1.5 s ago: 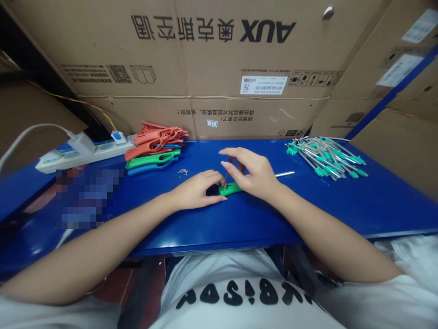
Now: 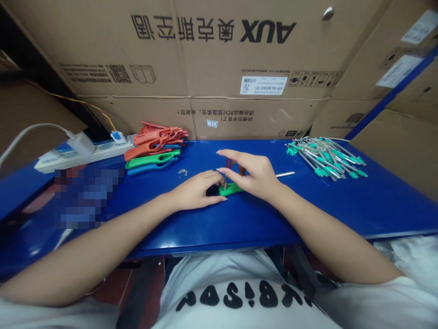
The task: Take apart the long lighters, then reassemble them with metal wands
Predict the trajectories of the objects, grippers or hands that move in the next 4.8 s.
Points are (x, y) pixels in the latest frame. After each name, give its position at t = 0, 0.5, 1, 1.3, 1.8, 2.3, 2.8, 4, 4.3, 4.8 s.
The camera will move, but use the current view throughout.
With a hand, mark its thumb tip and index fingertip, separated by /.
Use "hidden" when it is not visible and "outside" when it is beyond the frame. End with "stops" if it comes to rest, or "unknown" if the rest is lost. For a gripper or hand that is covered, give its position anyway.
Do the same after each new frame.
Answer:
small red-handled screwdriver: (228, 165) (225, 170) (225, 170) (226, 171) (223, 171) (228, 166) (231, 168) (222, 173) stops
right hand: (222, 169)/(215, 153) (225, 167)/(213, 152) (225, 167)/(214, 155) (227, 165)/(214, 155) (226, 168)/(211, 157) (223, 167)/(217, 159) (225, 164)/(219, 159) (224, 170)/(205, 161) (220, 169)/(214, 165) (226, 168)/(213, 169)

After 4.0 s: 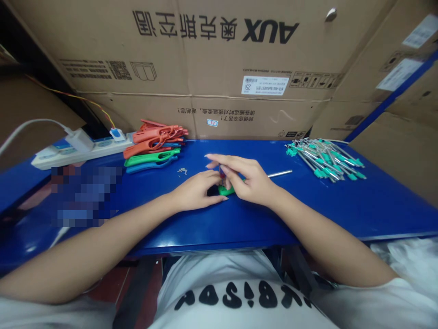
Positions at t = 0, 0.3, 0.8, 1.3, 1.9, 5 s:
green long lighter with metal wand: (232, 189) (234, 187) (235, 186) (233, 186) (242, 177) (225, 139)
small red-handled screwdriver: (222, 173) (226, 174) (225, 174) (229, 177) (265, 136) hidden
left hand: (227, 198)/(225, 191) (229, 199)/(225, 189) (230, 199)/(222, 190) (229, 196)/(225, 189) (228, 186)/(230, 176) (167, 160)/(160, 164)
right hand: (225, 169)/(206, 160) (221, 168)/(214, 164) (226, 168)/(214, 168) (224, 168)/(215, 166) (264, 139)/(272, 138) unknown

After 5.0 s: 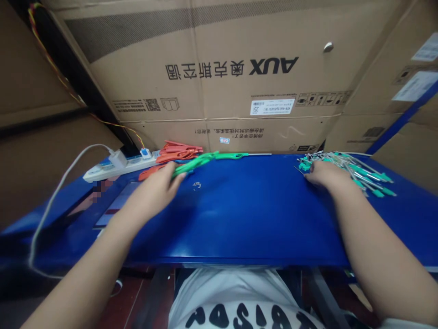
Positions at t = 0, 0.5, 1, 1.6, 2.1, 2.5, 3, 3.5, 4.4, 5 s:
green lighter shell half: (190, 164) (249, 185) (248, 186) (254, 200) (253, 199) (248, 194) (236, 195) stops
green lighter shell half: (191, 167) (250, 188) (249, 177) (249, 185) (251, 184) (239, 181) stops
metal wand with teal collar and wires: hidden hidden hidden hidden hidden (320, 157) (267, 175) (263, 179) (263, 188) (264, 189)
left hand: (185, 176)/(179, 178) (241, 190)/(240, 184) (237, 189)/(237, 178) (238, 180)/(237, 176) (250, 208)/(244, 196) (243, 199)/(238, 193) (231, 193)/(231, 176) (237, 191)/(238, 181) (237, 187)/(235, 182) (233, 192)/(233, 190)

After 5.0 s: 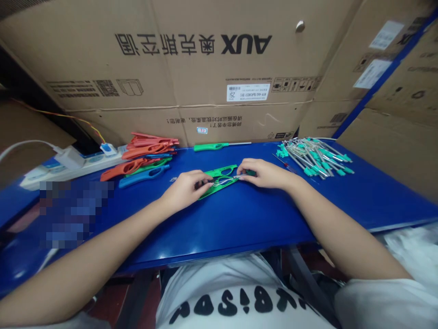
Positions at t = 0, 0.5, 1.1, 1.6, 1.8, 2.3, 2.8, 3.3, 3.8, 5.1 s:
metal wand with teal collar and wires: (244, 178) (244, 181) (245, 184) (243, 186) stops
left hand: (213, 184)/(213, 183) (213, 184)/(215, 185) (215, 185)/(217, 183) (214, 184)/(215, 187) (213, 184)/(214, 187) (212, 187)/(214, 188) (210, 187)/(213, 188) (210, 187)/(212, 189) (210, 186)/(213, 188) (209, 198)/(212, 189)
right hand: (240, 178)/(238, 177) (242, 181)/(239, 181) (247, 184)/(245, 186) (243, 186)/(243, 190) (244, 187)/(244, 191) (233, 189)/(229, 184) (230, 191)/(229, 186) (229, 191)/(228, 190) (228, 191)/(227, 190) (228, 198)/(230, 195)

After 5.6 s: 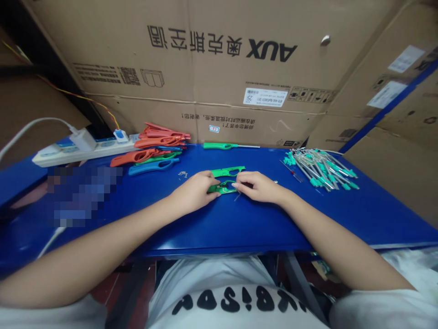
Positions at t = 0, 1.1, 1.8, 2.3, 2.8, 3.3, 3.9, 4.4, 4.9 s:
metal wand with teal collar and wires: (248, 186) (248, 184) (248, 184) (248, 186) (257, 186) (261, 189) stops
small teal plastic trigger: hidden hidden hidden hidden hidden (287, 161) (289, 159) (259, 171) (257, 174)
left hand: (219, 193)/(221, 188) (217, 193)/(223, 184) (224, 187)/(224, 184) (224, 186)/(223, 184) (224, 184)/(224, 185) (224, 185)/(227, 185) (225, 187)/(229, 186) (222, 186)/(224, 184) (222, 197)/(224, 188)
right hand: (233, 187)/(240, 193) (239, 192)/(237, 190) (238, 192)/(235, 191) (237, 195)/(232, 192) (255, 166)/(252, 164) (291, 164)/(290, 158) (286, 161)/(286, 159) (259, 164)/(265, 169) (260, 177)/(259, 176)

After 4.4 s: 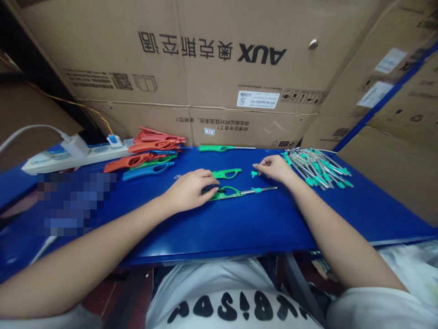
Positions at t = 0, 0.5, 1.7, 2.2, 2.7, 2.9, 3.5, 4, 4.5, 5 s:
small teal plastic trigger: (255, 173) (253, 175) (228, 190) (228, 190) (226, 192) (226, 192) (225, 193) (225, 193) (228, 195) (229, 195)
left hand: (217, 189)/(220, 186) (218, 200)/(220, 191) (218, 201)/(220, 193) (219, 201)/(221, 192) (219, 201)/(223, 192) (219, 201)/(223, 192) (220, 201)/(223, 188) (224, 200)/(225, 192) (228, 196)/(225, 193) (226, 196)/(224, 194)
right hand: (254, 165)/(261, 170) (256, 178)/(255, 177) (234, 192)/(234, 194) (236, 190)/(234, 193) (232, 192)/(231, 195) (232, 191)/(232, 194) (234, 194)/(235, 199) (231, 198)/(228, 188) (232, 199)/(225, 186) (233, 198)/(229, 193)

